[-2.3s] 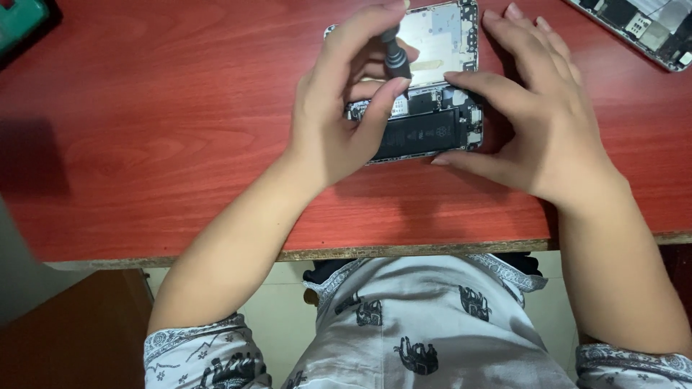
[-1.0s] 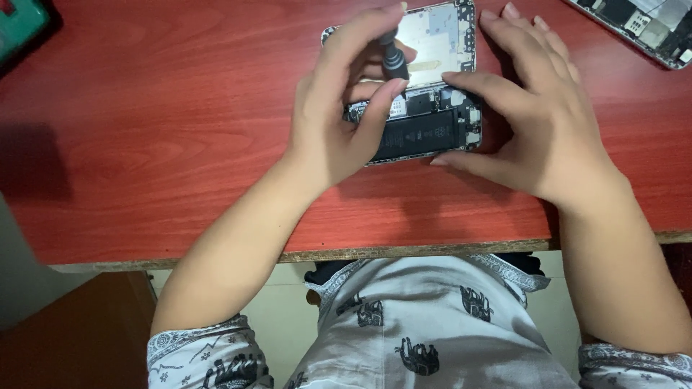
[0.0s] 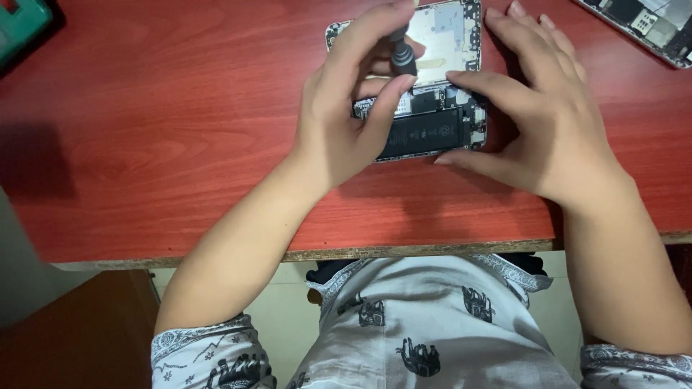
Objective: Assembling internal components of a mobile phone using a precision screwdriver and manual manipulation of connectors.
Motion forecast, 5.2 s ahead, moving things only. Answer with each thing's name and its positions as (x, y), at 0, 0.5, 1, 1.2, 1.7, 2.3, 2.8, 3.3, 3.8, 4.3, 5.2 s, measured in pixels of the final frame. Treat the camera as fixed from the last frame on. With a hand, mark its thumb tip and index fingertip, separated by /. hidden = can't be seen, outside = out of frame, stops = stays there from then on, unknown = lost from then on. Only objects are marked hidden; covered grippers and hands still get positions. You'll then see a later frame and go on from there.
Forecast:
gray precision screwdriver: (402, 56) (401, 58) (402, 57) (395, 51) (401, 51) (422, 47) (446, 75) (444, 77) (443, 80) (442, 82) (446, 78)
left hand: (405, 77)/(407, 17) (405, 77)/(406, 17) (403, 78)/(405, 18) (407, 78)/(372, 8) (417, 78)/(383, 9) (429, 72)/(417, 26) (424, 88)/(467, 48) (433, 121)/(487, 106) (420, 97)/(475, 72) (443, 99)/(442, 51) (446, 95)/(458, 43)
right hand: (441, 162)/(452, 76) (442, 163)/(451, 76) (442, 162)/(452, 77) (436, 157)/(458, 77) (490, 85)/(487, 88) (478, 92)/(490, 90) (480, 93)/(495, 94) (480, 96)/(490, 97) (479, 97)/(486, 97) (460, 105)/(470, 106) (547, 73)/(533, 95)

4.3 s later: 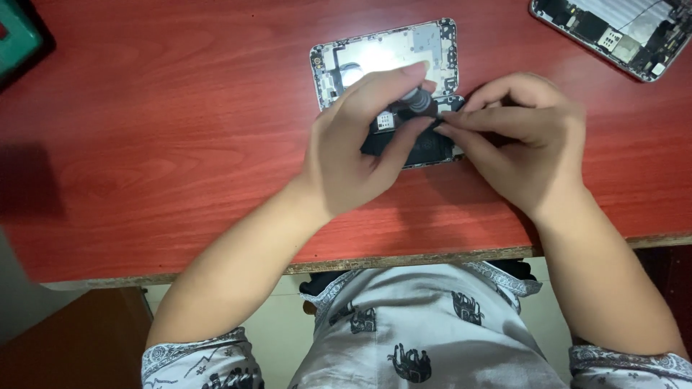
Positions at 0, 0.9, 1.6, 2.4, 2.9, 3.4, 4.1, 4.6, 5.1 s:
left hand: (422, 117)/(416, 74) (426, 112)/(433, 65) (398, 156)/(471, 128) (421, 107)/(417, 54) (418, 110)/(400, 54) (413, 113)/(388, 63) (412, 117)/(381, 85) (417, 120)/(396, 71) (419, 115)/(416, 64)
right hand: (440, 120)/(450, 121) (520, 89)/(508, 109) (484, 99)/(489, 112) (467, 110)/(474, 116) (445, 118)/(454, 122) (456, 110)/(459, 117) (451, 115)/(457, 122) (448, 123)/(456, 123) (461, 125)/(461, 123)

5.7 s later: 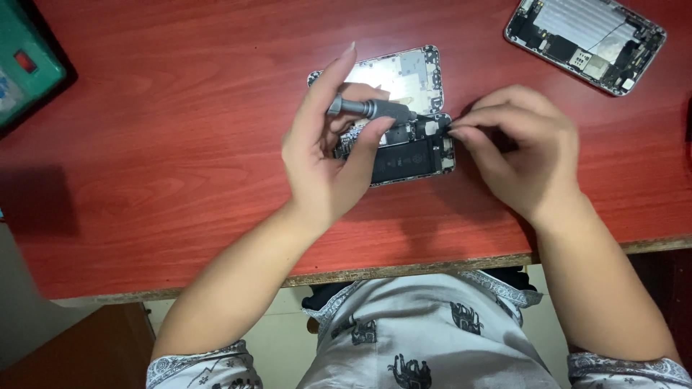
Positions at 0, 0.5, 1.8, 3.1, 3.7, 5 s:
gray precision screwdriver: (373, 109) (398, 121) (446, 116) (450, 126) (443, 111) (448, 117)
left hand: (390, 116)/(353, 58) (406, 133)/(373, 74) (449, 126)/(460, 85) (444, 138)/(460, 98) (439, 126)/(453, 81) (448, 127)/(466, 89)
right hand: (454, 124)/(458, 127) (476, 105)/(477, 108) (461, 117)/(471, 126) (471, 112)/(477, 117) (453, 121)/(469, 130) (462, 120)/(472, 124)

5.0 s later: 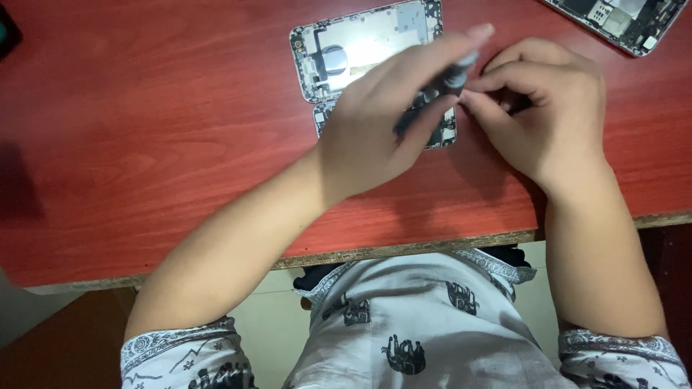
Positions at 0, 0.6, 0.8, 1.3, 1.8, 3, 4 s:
gray precision screwdriver: (452, 80) (450, 71) (447, 69) (447, 72) (446, 73) (447, 116) (447, 72)
left hand: (451, 92)/(475, 44) (449, 85)/(463, 31) (446, 85)/(458, 29) (446, 86)/(461, 31) (444, 87)/(459, 33) (424, 119)/(499, 111) (444, 88)/(461, 32)
right hand: (464, 87)/(475, 91) (457, 84)/(473, 94) (457, 85)/(474, 96) (458, 85)/(475, 95) (457, 86)/(474, 97) (481, 91)/(481, 101) (456, 85)/(472, 95)

